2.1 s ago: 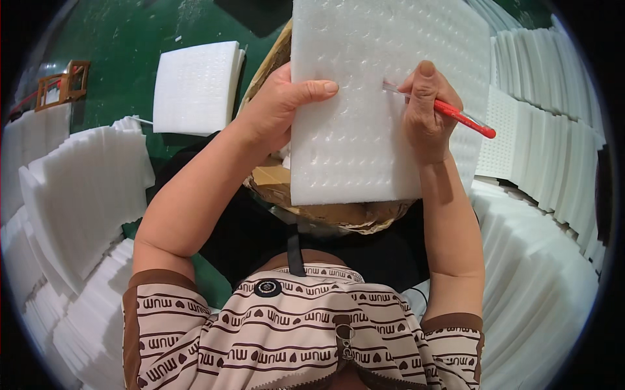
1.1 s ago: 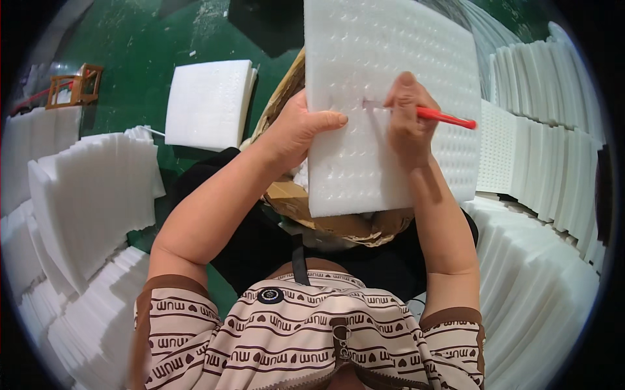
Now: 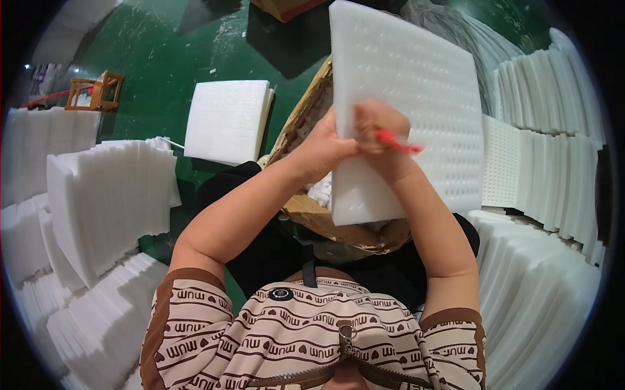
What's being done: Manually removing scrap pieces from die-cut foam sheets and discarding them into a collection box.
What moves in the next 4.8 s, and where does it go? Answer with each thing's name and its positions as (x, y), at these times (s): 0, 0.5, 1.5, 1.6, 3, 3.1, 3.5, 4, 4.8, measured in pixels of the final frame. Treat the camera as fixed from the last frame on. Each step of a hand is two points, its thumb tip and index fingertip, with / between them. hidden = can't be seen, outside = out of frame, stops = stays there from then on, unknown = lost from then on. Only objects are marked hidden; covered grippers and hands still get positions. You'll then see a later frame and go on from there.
white die-cut foam sheet: (408, 119) (395, 122) (421, 105) (422, 108) (389, 88) (401, 93) (413, 124) (398, 139) (394, 139)
red pen: (389, 139) (484, 141) (518, 142) (516, 143) (490, 132) (497, 144) (499, 140) (471, 165) (443, 166)
worn cardboard box of foam scraps: (322, 185) (322, 185) (306, 184) (298, 183) (371, 231) stops
left hand: (364, 146)/(363, 115) (332, 135)/(340, 114) (295, 97)/(307, 110) (291, 103)/(304, 115) (327, 185)/(332, 175) (320, 172)/(324, 164) (347, 122)/(344, 115) (332, 143)/(327, 133) (340, 150)/(335, 133)
right hand: (362, 108)/(367, 126) (483, 117)/(467, 128) (502, 120)/(486, 120) (500, 120)/(485, 120) (481, 115)/(461, 110) (490, 125)/(472, 119) (501, 126)/(487, 121) (476, 148)/(451, 168) (435, 150)/(432, 165)

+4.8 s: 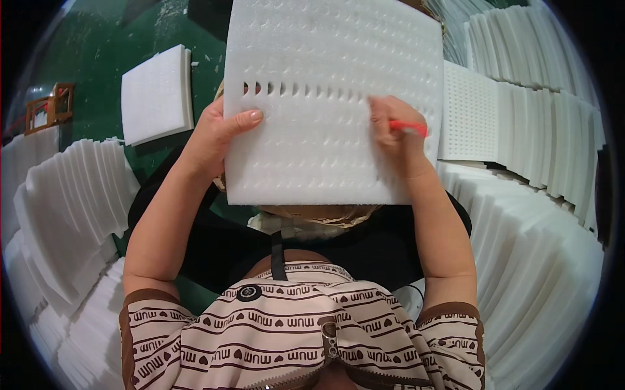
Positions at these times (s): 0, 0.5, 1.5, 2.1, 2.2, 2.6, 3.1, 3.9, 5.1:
white die-cut foam sheet: (332, 97) (336, 95) (338, 94) (341, 93) (341, 93) (347, 90) (355, 87) (364, 87) (380, 71)
red pen: (400, 126) (426, 120) (393, 128) (393, 121) (411, 121) (395, 124) (405, 121) (382, 122) (358, 146)
left hand: (261, 120)/(260, 99) (264, 116)/(261, 100) (272, 119)/(271, 101) (281, 119)/(280, 102) (281, 119)/(280, 101) (288, 120)/(287, 100) (296, 117)/(293, 96) (309, 120)/(307, 93) (322, 134)/(321, 85)
right hand: (389, 107)/(387, 126) (385, 100)/(386, 121) (371, 103)/(371, 125) (361, 102)/(363, 124) (377, 97)/(375, 122) (359, 105)/(358, 123) (368, 98)/(364, 121) (351, 98)/(349, 120) (323, 103)/(331, 125)

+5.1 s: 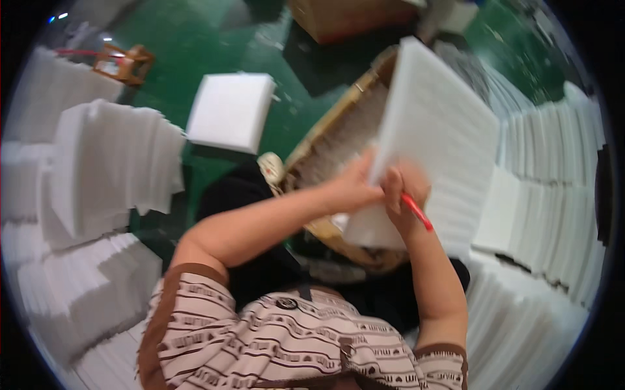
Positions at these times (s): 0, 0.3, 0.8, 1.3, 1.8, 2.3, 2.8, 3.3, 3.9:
white die-cut foam sheet: (435, 156) (429, 150) (405, 157) (409, 172) (399, 147) (400, 150) (399, 155) stops
red pen: (410, 205) (425, 203) (457, 192) (438, 202) (462, 182) (473, 190) (428, 195) (423, 197) (455, 194)
left hand: (385, 191)/(391, 156) (383, 192)/(393, 165) (361, 167)/(367, 156) (364, 178)/(365, 177) (348, 155)/(350, 146) (339, 156)/(339, 144) (346, 158)/(346, 142) (348, 161)/(346, 143) (352, 159)/(350, 146)
right hand: (395, 169)/(396, 185) (414, 181)/(402, 192) (462, 172)/(443, 189) (431, 181)/(421, 200) (469, 160)/(440, 172) (473, 168)/(451, 183) (434, 173)/(425, 187) (430, 173)/(422, 185) (435, 173)/(429, 188)

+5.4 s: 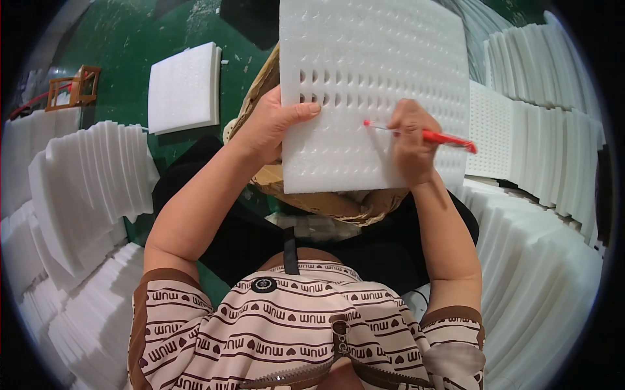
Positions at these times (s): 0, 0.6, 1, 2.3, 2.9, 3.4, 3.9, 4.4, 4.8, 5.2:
white die-cut foam sheet: (376, 93) (381, 95) (381, 91) (384, 84) (387, 79) (392, 74) (382, 74) (374, 80) (376, 92) (395, 96)
red pen: (425, 136) (398, 138) (382, 138) (364, 149) (376, 139) (354, 146) (367, 152) (359, 139) (417, 122) (359, 158)
left hand: (321, 112)/(319, 93) (328, 115)/(327, 96) (331, 114)/(330, 96) (323, 86)/(337, 95) (321, 78)/(338, 95) (334, 95)/(350, 112) (333, 89)/(345, 97) (323, 94)/(328, 109) (301, 81)/(312, 101) (306, 82)/(323, 101)
right hand: (400, 109)/(396, 129) (376, 112)/(377, 130) (363, 114)/(367, 131) (341, 115)/(344, 130) (338, 112)/(341, 130) (325, 119)/(330, 133) (328, 123)/(335, 138) (271, 125)/(284, 142) (410, 93)/(393, 122) (321, 119)/(328, 136)

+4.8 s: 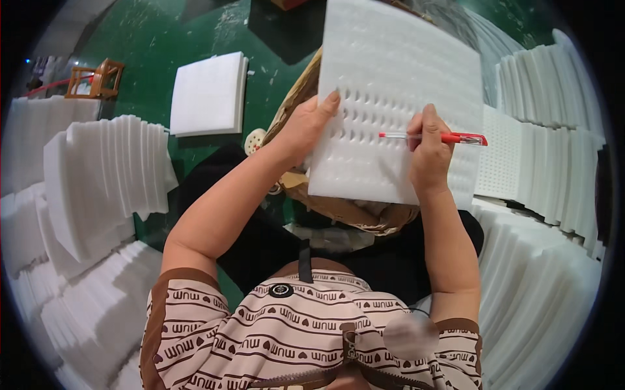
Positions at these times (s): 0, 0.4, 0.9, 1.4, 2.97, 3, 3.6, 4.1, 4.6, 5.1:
white die-cut foam sheet: (400, 109) (417, 113) (397, 113) (400, 108) (391, 106) (389, 102) (383, 109) (387, 108) (385, 109) (400, 118)
red pen: (437, 137) (387, 168) (399, 144) (432, 129) (422, 156) (425, 152) (459, 159) (459, 148) (440, 139) (461, 151)
left hand: (334, 95)/(341, 115) (340, 96)/(352, 116) (351, 119)/(356, 121) (330, 120)/(333, 117) (333, 124)/(331, 108) (330, 122)/(329, 107) (326, 116)/(328, 101) (248, 168)/(250, 159) (256, 154)/(254, 146) (317, 128)/(309, 112)
right hand: (431, 111)/(416, 136) (356, 130)/(360, 146) (360, 125)/(363, 141) (422, 102)/(409, 130) (406, 137)/(414, 158) (409, 138)/(416, 156) (445, 142)/(438, 161) (448, 130)/(441, 151) (431, 125)/(422, 136) (453, 128)/(439, 149)

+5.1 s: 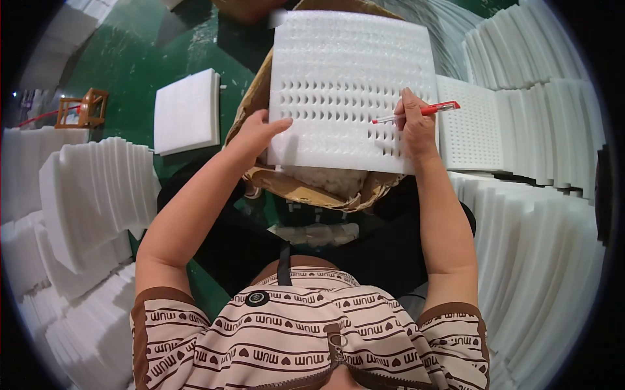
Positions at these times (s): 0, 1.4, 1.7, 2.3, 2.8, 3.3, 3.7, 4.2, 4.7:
red pen: (420, 112) (401, 131) (407, 122) (367, 135) (399, 118) (370, 134) (364, 133) (353, 130) (372, 118)
left hand: (275, 116)/(270, 105) (290, 123)/(289, 116) (293, 123)/(290, 114) (299, 123)/(297, 113) (298, 122)/(298, 113) (301, 117)/(303, 115) (294, 106)/(304, 111) stops
right hand: (406, 91)/(398, 115) (357, 120)/(362, 136) (343, 118)/(354, 131) (350, 120)/(355, 132) (344, 117)/(348, 130) (337, 117)/(346, 130) (334, 116)/(340, 130) (326, 112)/(335, 130) (334, 105)/(342, 126)

